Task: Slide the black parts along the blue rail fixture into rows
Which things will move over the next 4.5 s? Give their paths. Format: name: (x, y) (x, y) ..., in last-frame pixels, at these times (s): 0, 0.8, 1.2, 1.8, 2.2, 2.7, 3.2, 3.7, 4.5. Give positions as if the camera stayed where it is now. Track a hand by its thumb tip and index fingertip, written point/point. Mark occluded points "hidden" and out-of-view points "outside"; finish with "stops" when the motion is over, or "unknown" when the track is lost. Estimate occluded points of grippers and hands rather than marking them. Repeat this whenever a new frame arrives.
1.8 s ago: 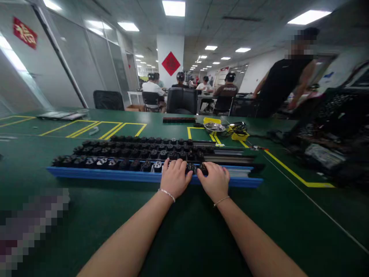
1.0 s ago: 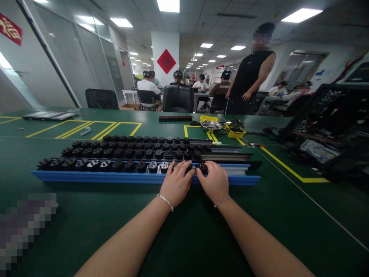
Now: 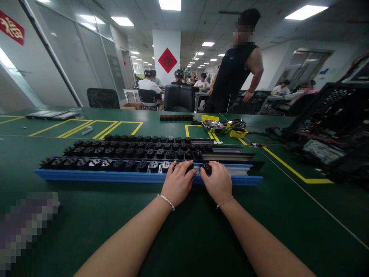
black plastic socket module: (207, 168) (212, 168) (213, 168) (214, 168) (215, 168) (217, 169) (219, 168) (221, 169) (224, 169)
right hand: (203, 168)/(207, 164) (208, 168)/(211, 164) (209, 168)/(212, 164) (211, 168)/(214, 165) (212, 168)/(215, 165) (213, 168)/(217, 165) (215, 168)/(218, 165) (217, 168)/(220, 165) (220, 168)/(222, 166)

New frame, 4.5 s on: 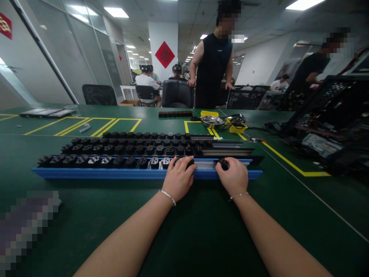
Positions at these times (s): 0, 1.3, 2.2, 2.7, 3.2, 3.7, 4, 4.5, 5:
black plastic socket module: (224, 164) (229, 164) (228, 164) (232, 163) (236, 163) (239, 163) (240, 163) (243, 163) (246, 163)
right hand: (220, 164)/(223, 161) (224, 163)/(227, 161) (224, 163)/(226, 161) (228, 163)/(230, 161) (232, 162)/(234, 162) (235, 162)/(237, 162) (236, 162)/(239, 161) (238, 162)/(241, 161) (241, 162)/(244, 161)

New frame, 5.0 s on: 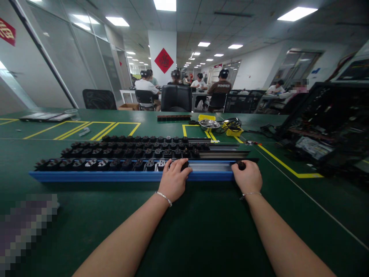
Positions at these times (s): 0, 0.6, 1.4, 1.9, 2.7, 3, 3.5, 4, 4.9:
black plastic socket module: (241, 165) (243, 165) (246, 165) (248, 165) (249, 164) (264, 167) (279, 169) (278, 169) (274, 170)
left hand: (185, 176)/(192, 171) (185, 176)/(192, 171) (185, 176)/(192, 171) (184, 176)/(192, 171) (185, 175)/(192, 171) (185, 176)/(192, 171) (185, 176)/(192, 171) (183, 170)/(185, 160) (175, 168)/(175, 158)
right hand: (236, 164)/(239, 163) (237, 164)/(240, 163) (240, 164)/(244, 163) (241, 164)/(245, 163) (242, 164)/(245, 163) (256, 165)/(260, 164) (272, 167)/(275, 167) (270, 159)/(279, 153) (183, 167)/(185, 161)

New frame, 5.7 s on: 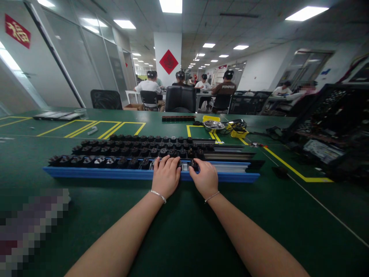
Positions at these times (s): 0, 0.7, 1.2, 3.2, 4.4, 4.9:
black plastic socket module: (195, 165) (198, 166) (201, 165) (212, 166) (217, 166) (220, 166)
right hand: (192, 166)/(194, 160) (196, 166)/(197, 160) (198, 167)/(199, 161) (209, 166)/(210, 160) (214, 167)/(216, 161) (217, 167)/(219, 161)

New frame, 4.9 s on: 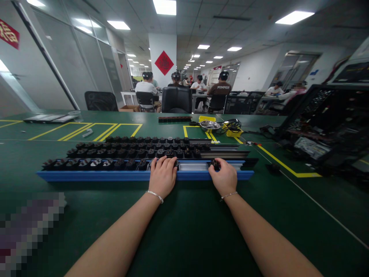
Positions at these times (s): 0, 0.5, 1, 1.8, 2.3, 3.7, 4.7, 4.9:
black plastic socket module: (216, 165) (219, 165) (221, 164) (223, 165) (227, 164) (239, 164) (247, 164) (247, 164)
right hand: (213, 165)/(215, 160) (216, 165)/(217, 160) (218, 165)/(219, 160) (220, 166)/(222, 161) (224, 166)/(226, 160) (236, 166)/(238, 160) (243, 165)/(245, 160) (243, 165)/(245, 160)

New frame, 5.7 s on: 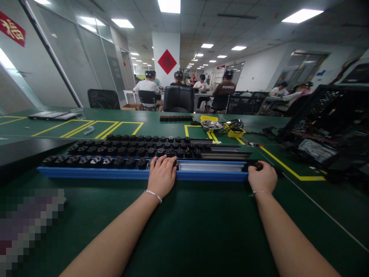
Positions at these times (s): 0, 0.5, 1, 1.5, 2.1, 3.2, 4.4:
black plastic socket module: (258, 166) (271, 170) (271, 163) (267, 165) stops
black plastic socket module: (176, 164) (176, 164) (176, 164) (176, 164) (176, 164) (180, 163) (186, 164)
left hand: (175, 167)/(177, 158) (175, 167)/(177, 158) (175, 167)/(177, 158) (167, 166)/(172, 157) (167, 164)/(168, 157) stops
right hand: (253, 167)/(256, 162) (267, 171)/(272, 168) (265, 163)/(272, 159) (226, 158)/(223, 151) (173, 167)/(175, 158) (178, 166)/(179, 159) (184, 166)/(185, 159)

